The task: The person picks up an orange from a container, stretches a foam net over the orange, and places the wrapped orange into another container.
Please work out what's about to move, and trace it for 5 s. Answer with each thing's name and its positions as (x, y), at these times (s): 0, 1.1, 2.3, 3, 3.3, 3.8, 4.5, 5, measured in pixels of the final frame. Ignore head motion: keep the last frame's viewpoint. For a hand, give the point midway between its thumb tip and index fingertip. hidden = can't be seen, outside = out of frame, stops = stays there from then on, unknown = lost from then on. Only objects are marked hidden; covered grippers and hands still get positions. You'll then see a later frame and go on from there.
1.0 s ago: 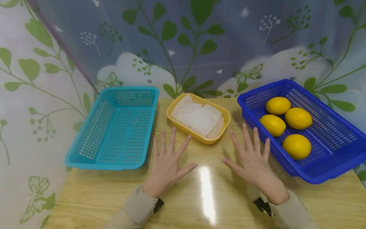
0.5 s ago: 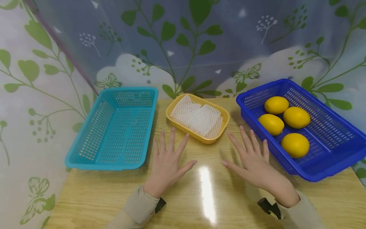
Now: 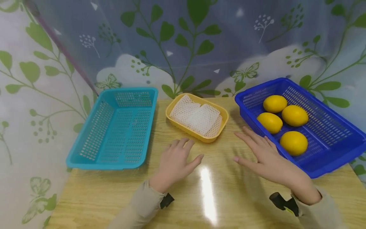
yellow-orange fruit: (270, 123) (270, 123) (270, 123) (268, 122) (269, 122) (270, 120) (273, 111) (266, 113)
left hand: (198, 148) (225, 133) (250, 122) (253, 122) (252, 121) (254, 121) (254, 121) (246, 136)
right hand: (232, 144) (254, 118) (261, 110) (263, 119) (263, 120) (264, 117) (265, 108) (258, 109)

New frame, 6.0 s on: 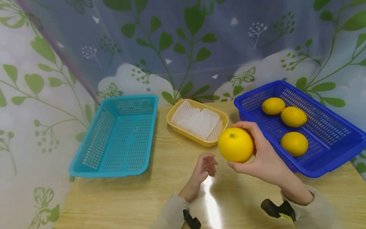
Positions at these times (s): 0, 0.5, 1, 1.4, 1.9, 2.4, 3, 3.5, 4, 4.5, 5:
yellow-orange fruit: (236, 145) (219, 160) (215, 167) (213, 169) (212, 170) (214, 170) (212, 172) stops
left hand: (211, 159) (205, 160) (205, 158) (214, 164) (215, 164) (216, 165) (212, 166) (213, 166) (205, 156) (198, 145) (194, 130)
right hand: (229, 142) (215, 157) (210, 163) (209, 167) (209, 168) (212, 167) (210, 167) (211, 166) (214, 159) (213, 151) (213, 137)

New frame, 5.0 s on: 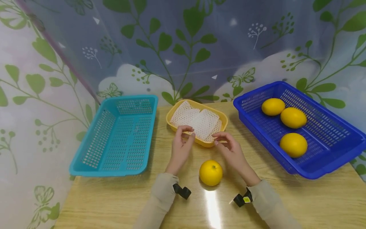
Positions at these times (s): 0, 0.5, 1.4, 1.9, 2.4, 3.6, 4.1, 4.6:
white foam net sleeve: (204, 123) (204, 123) (204, 123) (206, 120) (206, 117) (205, 133) (205, 139) (209, 144)
left hand: (193, 130) (198, 119) (196, 120) (198, 117) (198, 116) (195, 139) (196, 149) (202, 146)
right hand: (212, 137) (211, 117) (205, 114) (209, 111) (211, 108) (230, 125) (214, 149) (218, 151)

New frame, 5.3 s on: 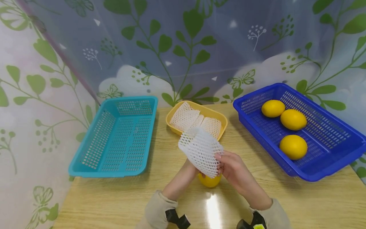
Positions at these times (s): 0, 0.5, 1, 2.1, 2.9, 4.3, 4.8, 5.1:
white foam net sleeve: (201, 151) (199, 152) (206, 156) (221, 166) (213, 168) (209, 172) stops
right hand: (213, 155) (211, 154) (213, 159) (226, 149) (221, 149) (215, 157) stops

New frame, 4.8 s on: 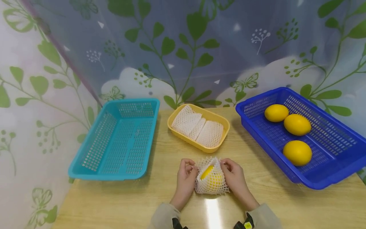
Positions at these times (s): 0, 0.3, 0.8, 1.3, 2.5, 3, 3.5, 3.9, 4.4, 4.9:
yellow-orange fruit: (211, 177) (212, 178) (213, 179) (211, 177) (201, 171) (200, 170) (197, 169) (199, 171) (200, 169) (200, 167)
white foam net sleeve: (211, 176) (212, 177) (214, 177) (213, 176) (203, 171) stops
left hand: (195, 163) (195, 164) (209, 170) (212, 172) (203, 168) (202, 166) (200, 167) (199, 168) (200, 165) (198, 162)
right hand: (218, 160) (218, 161) (218, 161) (217, 161) (212, 164) (210, 164) (210, 163) (212, 161) (212, 164) (210, 165)

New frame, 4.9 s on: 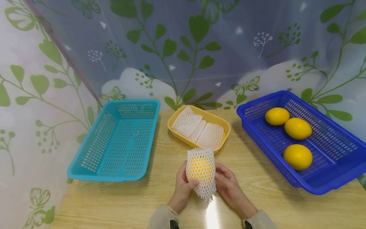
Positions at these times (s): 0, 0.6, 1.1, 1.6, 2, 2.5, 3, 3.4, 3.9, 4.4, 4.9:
yellow-orange fruit: (201, 170) (203, 167) (206, 167) (205, 166) (204, 166) (203, 169) (203, 169) (199, 166) (190, 167) (174, 164) (147, 145)
white foam net sleeve: (201, 171) (204, 169) (207, 169) (205, 168) (204, 168) (203, 171) (203, 170) (199, 168) (190, 169) (174, 165) (147, 146)
left hand: (198, 165) (195, 163) (197, 162) (195, 163) (196, 160) (200, 164) (199, 160) (195, 157) (191, 160) (176, 155) (149, 139)
right hand: (210, 167) (213, 164) (215, 163) (214, 164) (213, 166) (212, 169) (211, 168) (209, 165) (200, 167) (193, 151) (173, 130)

